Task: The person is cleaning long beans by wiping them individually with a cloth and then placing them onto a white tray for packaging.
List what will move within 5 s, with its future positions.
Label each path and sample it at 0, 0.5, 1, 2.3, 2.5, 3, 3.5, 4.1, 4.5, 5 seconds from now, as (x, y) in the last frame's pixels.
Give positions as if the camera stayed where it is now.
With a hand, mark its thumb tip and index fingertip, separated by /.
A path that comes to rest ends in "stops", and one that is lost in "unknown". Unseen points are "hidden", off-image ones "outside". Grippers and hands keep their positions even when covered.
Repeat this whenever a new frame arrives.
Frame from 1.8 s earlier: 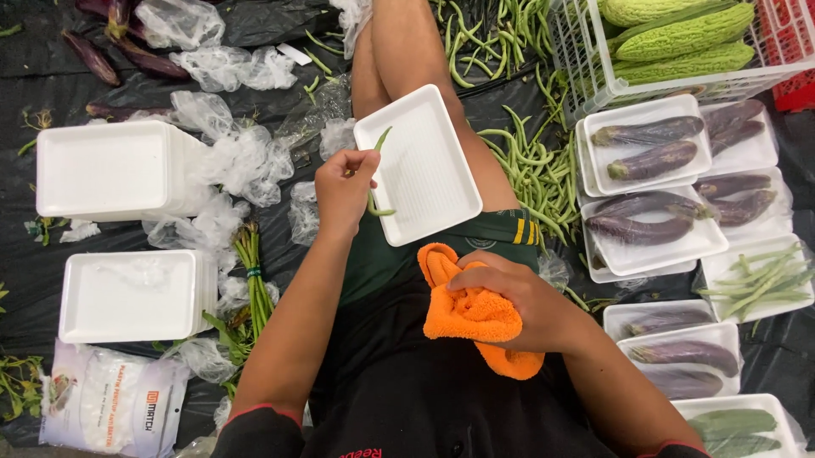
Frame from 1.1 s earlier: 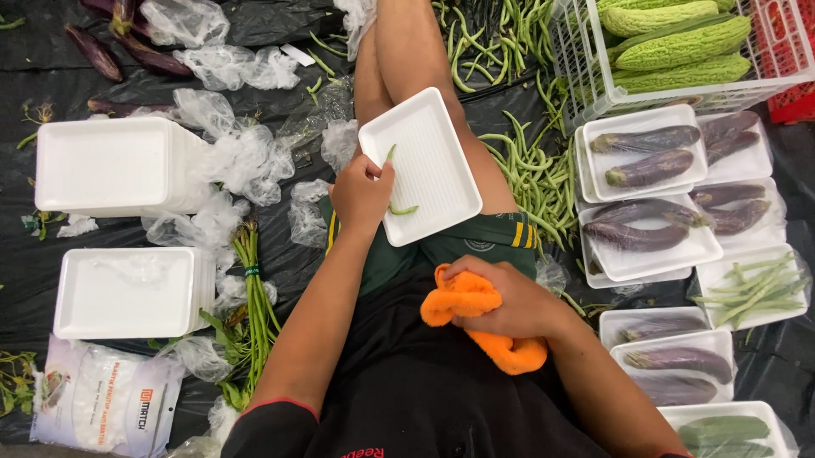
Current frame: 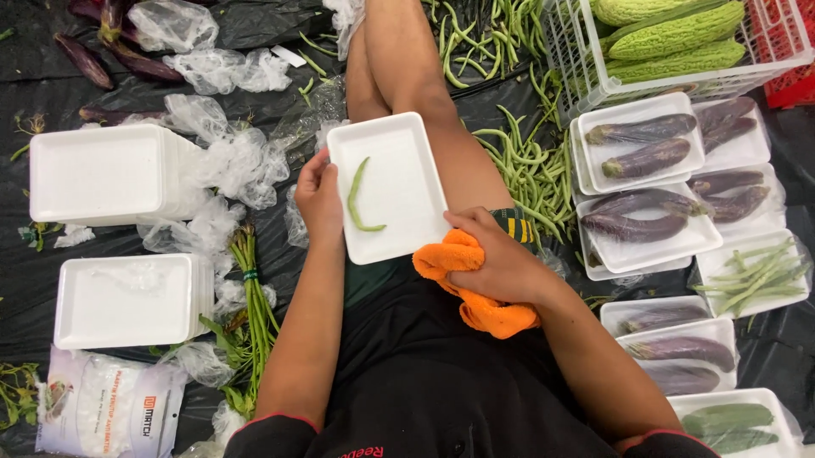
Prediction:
long green bean: hidden hidden hidden (585, 208) (585, 194) (401, 258) (446, 244) (504, 287) (547, 295) (530, 269)
orange cloth: (471, 280) (496, 305) (514, 318) (531, 316) (531, 316) (520, 318) (566, 311) (530, 259) (586, 259) (588, 254)
left hand: (333, 169)/(326, 152) (327, 172)/(318, 160) (314, 184)/(294, 174) (468, 301)/(475, 275) (477, 283)/(481, 256) (400, 222)/(432, 200) (445, 251)/(470, 224) (522, 309)/(542, 262) (521, 319)/(554, 288) (513, 295)/(520, 265)
right hand: (453, 281)/(446, 217) (490, 304)/(462, 258) (498, 307)/(474, 259) (603, 224)/(605, 211) (608, 226)/(617, 207) (497, 335)/(510, 265) (569, 322)/(588, 260) (561, 268)/(542, 247) (629, 253)/(605, 222) (658, 289)/(639, 235)

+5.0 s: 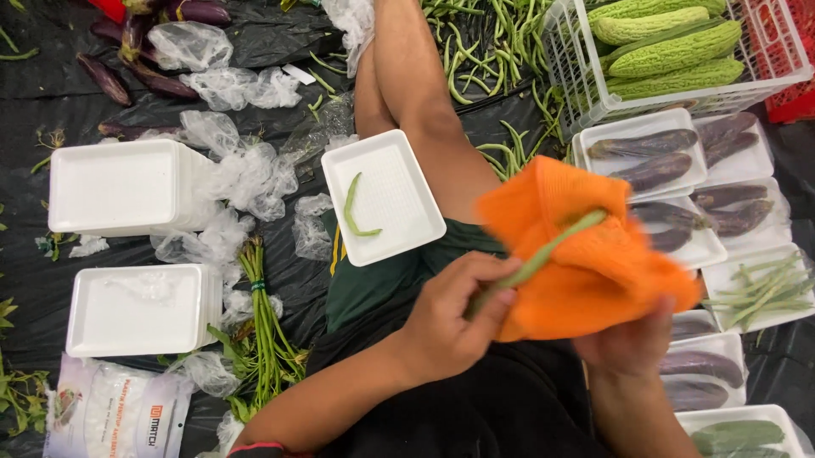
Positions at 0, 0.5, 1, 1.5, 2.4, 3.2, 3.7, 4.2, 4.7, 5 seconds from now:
long green bean: (522, 274) (499, 277) (471, 272) (487, 275) (489, 299) (457, 287) (393, 255) (416, 262) (402, 243) (317, 223)
orange cloth: (579, 258) (521, 284) (557, 277) (500, 302) (500, 315) (496, 323) (487, 328) (482, 319) (484, 317) (485, 326)
left hand: (505, 298)/(510, 268) (495, 307)/(495, 292) (479, 303)/(475, 280) (491, 324)/(482, 291) (481, 325)/(483, 298) (450, 291)/(446, 269) (407, 267)/(394, 247) (443, 280)/(424, 259) (438, 274)/(434, 245) (323, 235)/(313, 196)
right hand: (648, 291)/(629, 239) (519, 321)/(527, 269) (603, 316)/(590, 275) (485, 328)/(498, 271) (486, 334)/(506, 291) (497, 354)/(491, 334) (482, 356)/(465, 338) (472, 349)/(466, 326) (470, 349)/(453, 319) (478, 354)/(459, 325)

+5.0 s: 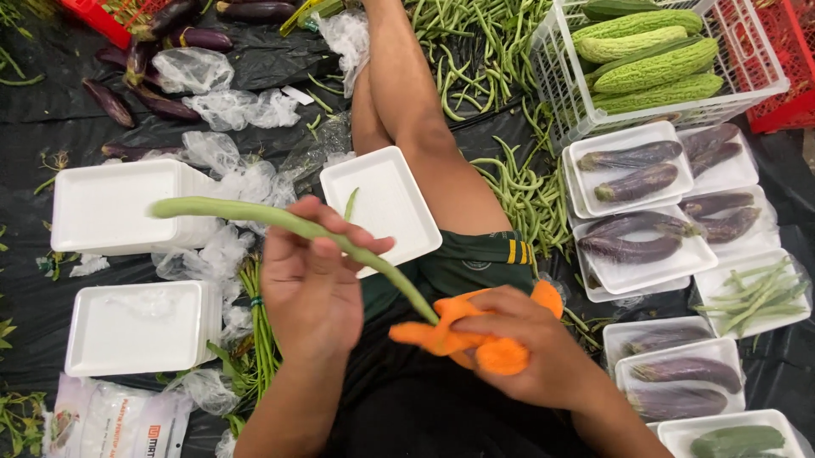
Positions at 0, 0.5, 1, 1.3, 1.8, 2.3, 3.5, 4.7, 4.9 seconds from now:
long green bean: (318, 233) (475, 274) (380, 248) (341, 240) (448, 265) (384, 255) (483, 248) (252, 245) (323, 234)
orange cloth: (481, 331) (523, 297) (484, 322) (499, 319) (503, 313) (490, 319) (506, 309) (574, 266) (576, 266)
left hand: (324, 243)/(314, 206) (477, 312)/(485, 280) (413, 277)/(399, 240) (347, 252)/(336, 215) (459, 310)/(471, 282) (402, 274)/(398, 245) (468, 307)/(480, 260) (257, 245)/(228, 192) (349, 255)/(330, 215)
right hand: (476, 360)/(456, 331) (517, 328)/(524, 283) (473, 355)/(451, 327) (491, 350)/(475, 323) (481, 346)/(481, 317) (476, 351)/(457, 327) (484, 343)/(486, 309) (566, 298)/(578, 258) (582, 297)/(597, 252)

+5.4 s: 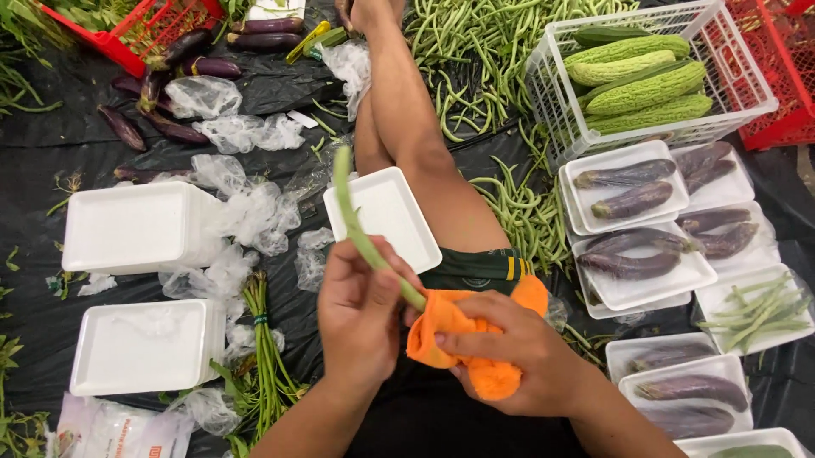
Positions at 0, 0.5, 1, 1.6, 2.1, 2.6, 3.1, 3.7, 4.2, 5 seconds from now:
long green bean: (377, 261) (324, 249) (407, 264) (266, 256) (328, 259) (358, 267) (466, 270) (385, 259) (311, 239) (406, 264)
orange cloth: (474, 335) (536, 291) (480, 343) (518, 321) (533, 311) (541, 302) (493, 336) (469, 357) (529, 302) (491, 332)
left hand: (393, 276)/(382, 248) (334, 267)/(339, 228) (424, 295)/(420, 265) (253, 258)/(265, 213) (322, 268)/(342, 231) (355, 274)/(375, 239) (467, 308)/(468, 272) (387, 267)/(386, 241) (314, 247)/(314, 220) (405, 265)/(406, 244)
right hand: (461, 369)/(441, 345) (526, 322)/(525, 286) (468, 377)/(451, 355) (523, 360)/(501, 327) (531, 346)/(526, 316) (538, 342)/(538, 308) (485, 382)/(468, 343) (477, 393)/(439, 373) (531, 357)/(517, 316) (478, 365)/(464, 333)

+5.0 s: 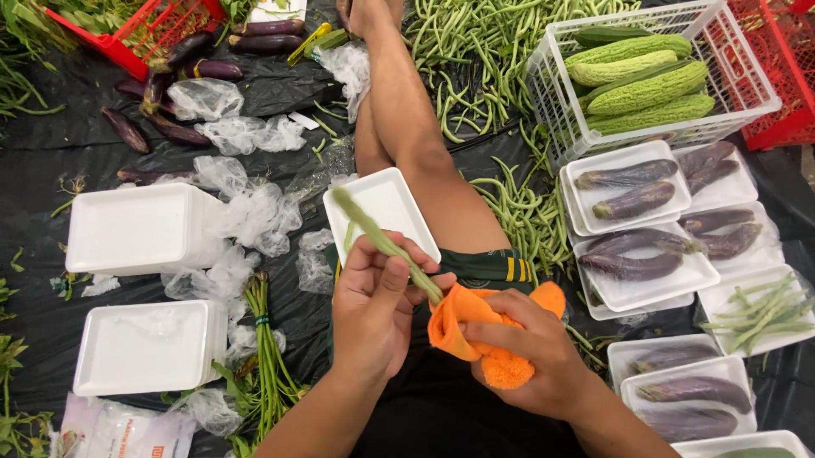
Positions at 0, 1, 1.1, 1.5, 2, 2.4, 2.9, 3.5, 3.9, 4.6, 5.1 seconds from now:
long green bean: (405, 263) (530, 286) (533, 289) (523, 304) (419, 278) (503, 283) (510, 293) (495, 276) (486, 260) (477, 341) (436, 318)
orange cloth: (490, 331) (523, 293) (524, 306) (574, 287) (657, 271) (528, 299) (554, 283) (606, 263) (561, 272) (502, 332) (489, 323)
left hand: (403, 264)/(404, 243) (501, 321)/(513, 289) (501, 319)/(514, 294) (497, 330)/(511, 301) (424, 287)/(432, 263) (492, 312)/(490, 302) (483, 323)/(493, 297) (455, 316)/(475, 287) (467, 315)/(469, 279) (477, 350)/(474, 313) (416, 324)/(420, 314)
right hand: (477, 365)/(463, 332) (519, 332)/(531, 273) (520, 314)/(536, 258) (573, 297)/(604, 269) (753, 291)/(729, 230) (516, 341)/(551, 268) (549, 285)/(558, 236) (644, 255)/(662, 223) (588, 295)/(580, 247) (473, 354)/(469, 327) (469, 346)/(453, 315)

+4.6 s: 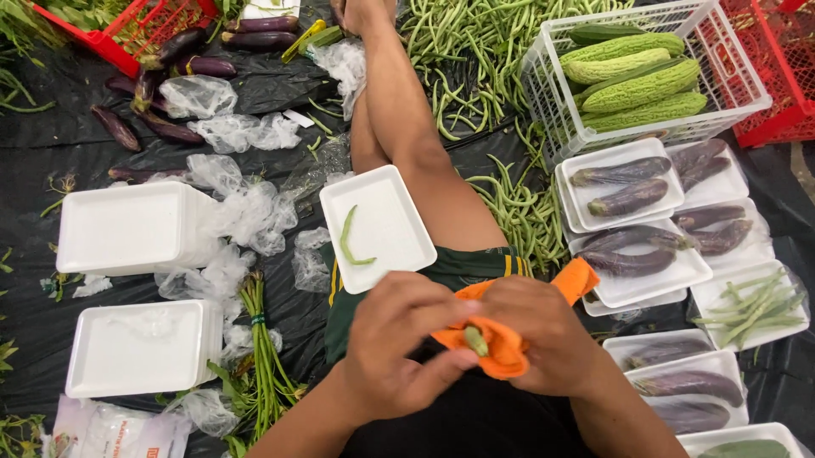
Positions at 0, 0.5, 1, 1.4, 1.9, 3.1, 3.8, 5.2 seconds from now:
long green bean: (475, 340) (433, 317) (446, 307) (236, 247) (448, 297) (444, 285) (431, 303) (435, 328)
orange cloth: (499, 331) (486, 321) (494, 320) (520, 312) (488, 300) (491, 314) (484, 350) (494, 363)
left hand: (475, 349)/(472, 313) (414, 323)/(418, 314) (435, 307)/(443, 294) (223, 252)/(227, 215) (452, 289)/(464, 271) (448, 297)/(452, 273) (426, 297)/(421, 274) (435, 324)/(408, 298)
right hand: (470, 353)/(466, 325) (467, 344)/(451, 313) (468, 340)/(463, 311) (523, 322)/(507, 299) (467, 330)/(477, 253) (453, 334)/(459, 267) (454, 368)/(446, 343) (473, 398)/(446, 362)

